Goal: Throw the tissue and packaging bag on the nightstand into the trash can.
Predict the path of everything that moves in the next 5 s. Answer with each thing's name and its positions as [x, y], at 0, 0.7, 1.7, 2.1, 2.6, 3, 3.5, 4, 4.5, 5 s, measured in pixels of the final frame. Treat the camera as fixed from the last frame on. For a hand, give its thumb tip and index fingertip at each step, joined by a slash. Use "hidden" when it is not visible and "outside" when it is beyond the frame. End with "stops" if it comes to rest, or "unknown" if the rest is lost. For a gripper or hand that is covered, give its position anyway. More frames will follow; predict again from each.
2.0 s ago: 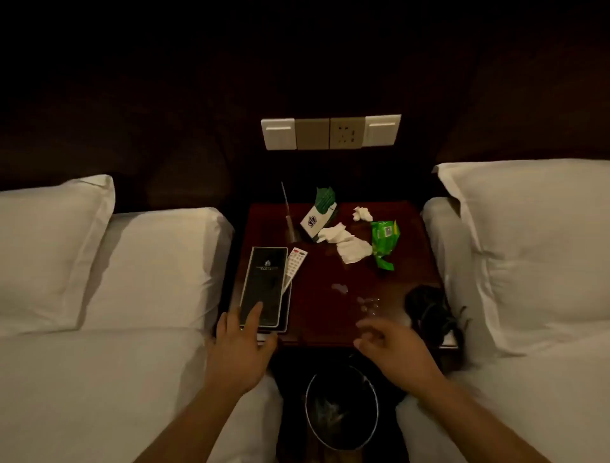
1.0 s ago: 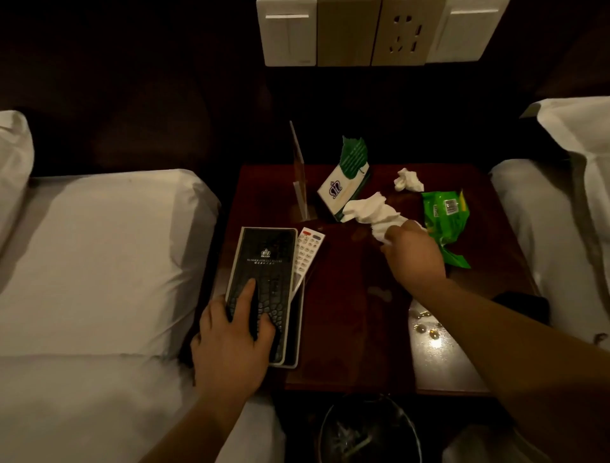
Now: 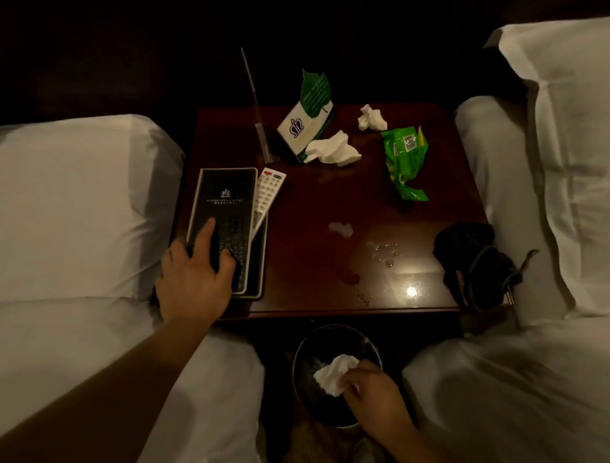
flat white tissue: [335, 374] [312, 362] [312, 362] [312, 362] hidden hidden hidden hidden hidden hidden
crumpled white tissue: [333, 150] [333, 150] [326, 144] [330, 294] [326, 371] [319, 352] stops
green packaging bag: [405, 159] [405, 159] [405, 159] [405, 159] [405, 159] [405, 159] [401, 140] [352, 179] [316, 351] [320, 366]
left hand: [225, 249]/[207, 220] [226, 252]/[209, 223] [225, 251]/[222, 222] stops
right hand: [347, 388]/[336, 388] [331, 244]/[323, 226] [340, 157]/[338, 153] [341, 314]/[337, 310] [339, 405]/[332, 386] [348, 306]/[338, 292] [395, 177]/[405, 156] [360, 236]/[357, 222] [347, 399]/[336, 392] [351, 408]/[332, 384]

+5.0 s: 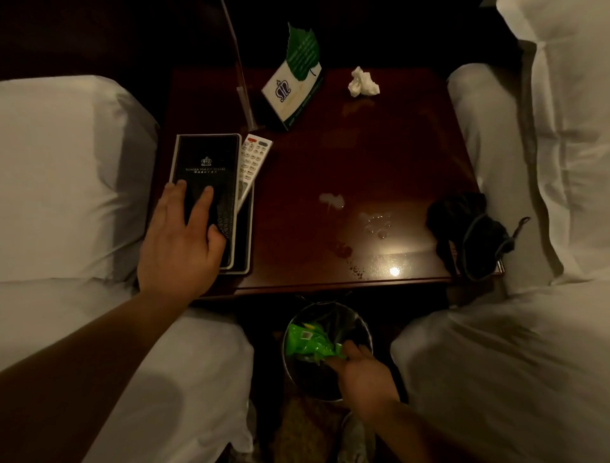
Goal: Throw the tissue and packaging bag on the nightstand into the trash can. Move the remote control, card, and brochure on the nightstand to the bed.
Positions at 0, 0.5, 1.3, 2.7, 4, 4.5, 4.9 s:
small white tissue wad: [362, 83] [362, 83] [357, 87] [316, 340] [321, 339] stops
white card with green leaf: [293, 82] [293, 82] [293, 82] [293, 82] [288, 84] [305, 96] [315, 108]
left hand: [210, 224]/[201, 188] [209, 224]/[201, 189] [209, 227]/[202, 194] [209, 225]/[200, 190] [228, 223]/[189, 197] [221, 225]/[209, 200] [221, 220]/[209, 192]
right hand: [343, 382]/[323, 360] [362, 211]/[355, 195] [333, 115]/[351, 94] [325, 358]/[315, 341] [298, 106]/[288, 55] [307, 98]/[291, 79] [318, 106]/[312, 90]

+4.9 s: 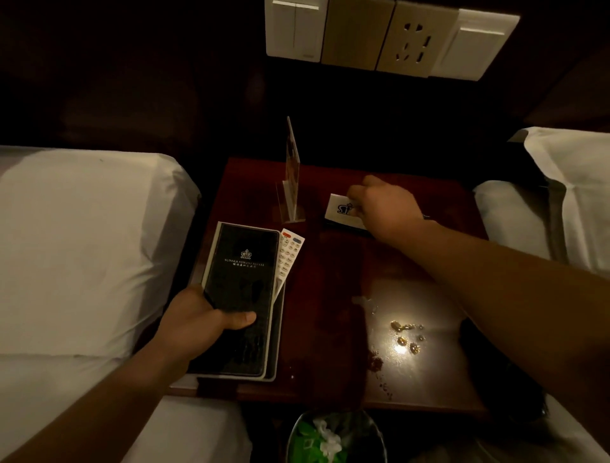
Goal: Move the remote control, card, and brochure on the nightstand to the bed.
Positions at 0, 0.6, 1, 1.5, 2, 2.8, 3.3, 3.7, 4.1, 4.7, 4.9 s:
white remote control in black holder: [241, 297] [199, 315] [103, 372] outside hidden hidden hidden hidden hidden hidden hidden
white card with green leaf: [355, 212] [346, 246] [264, 278] [123, 378] outside hidden hidden hidden hidden hidden hidden
left hand: [255, 318]/[250, 290] [183, 308]/[185, 293] [52, 381]/[67, 361] outside unknown
right hand: [359, 213]/[355, 197] [346, 243]/[348, 230] [251, 278]/[254, 266] [75, 406]/[96, 392] outside unknown

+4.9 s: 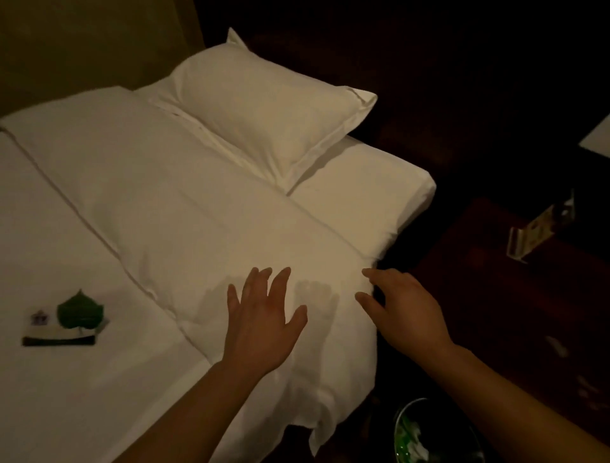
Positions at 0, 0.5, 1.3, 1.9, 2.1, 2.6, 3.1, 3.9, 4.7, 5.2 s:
brochure in clear acrylic stand: [541, 227] [541, 227] [542, 230] [454, 229] [409, 244] [214, 308] [17, 391] outside hidden hidden
left hand: [302, 303]/[285, 264] [407, 290]/[387, 254] [439, 296]/[429, 274] [463, 264]/[440, 220] [405, 246]/[406, 229] [199, 334]/[211, 326] outside/[13, 405] [44, 380]/[16, 355] [368, 321]/[353, 279] [454, 320]/[441, 285]
right hand: [357, 293]/[364, 268] [479, 271]/[482, 251] [553, 214]/[561, 224] [484, 224]/[478, 230] [431, 217]/[427, 226] [243, 294]/[245, 275] [107, 361]/[108, 343] [103, 349]/[107, 332] [412, 318]/[417, 302] [558, 357]/[559, 339]

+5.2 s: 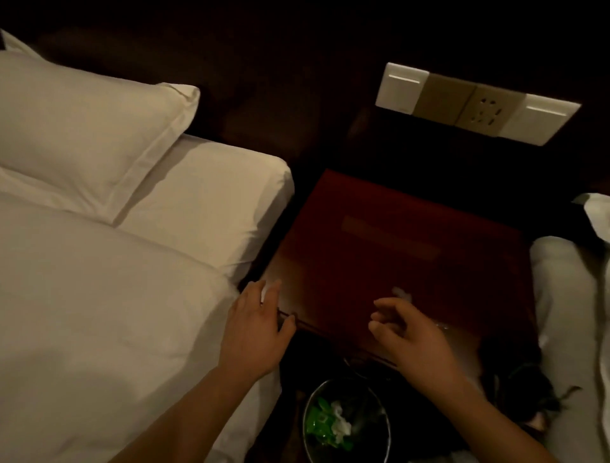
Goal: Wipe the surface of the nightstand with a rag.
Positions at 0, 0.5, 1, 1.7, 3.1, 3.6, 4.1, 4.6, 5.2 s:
black cloth rag: [519, 382] [505, 361] [451, 323] [452, 319] [430, 292] [455, 288] [438, 248] [462, 268] [436, 270]
left hand: [291, 315]/[276, 280] [315, 280]/[308, 258] [316, 279]/[309, 257] [320, 285]/[308, 259] stops
right hand: [371, 323]/[371, 303] [494, 374]/[513, 346] [436, 337]/[443, 311] [428, 340]/[457, 316] [418, 309]/[427, 299] [455, 291]/[471, 279] [439, 252]/[436, 239] [467, 278]/[479, 267] [437, 291]/[453, 283]

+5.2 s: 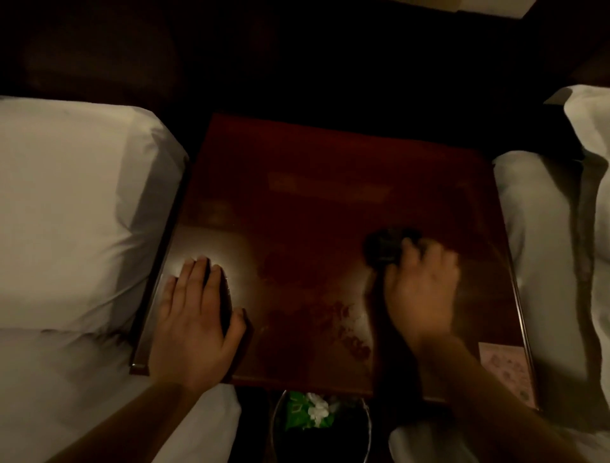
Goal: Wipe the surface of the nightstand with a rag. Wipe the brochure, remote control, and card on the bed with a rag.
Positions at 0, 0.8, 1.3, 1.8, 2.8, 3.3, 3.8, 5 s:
black cloth rag: [393, 248] [313, 239] [404, 291] [288, 329] [236, 185] [299, 284] [123, 339] outside
left hand: [238, 309]/[212, 270] [235, 310]/[215, 270] [235, 316]/[218, 272] [227, 313]/[222, 278] [206, 296]/[200, 270] [193, 290]/[193, 265] [47, 324]/[67, 306] outside
right hand: [397, 268]/[414, 250] [320, 262]/[318, 230] [416, 314]/[414, 281] [315, 348]/[291, 309] [248, 198]/[239, 165] [310, 324]/[308, 287] [158, 368]/[143, 338] outside

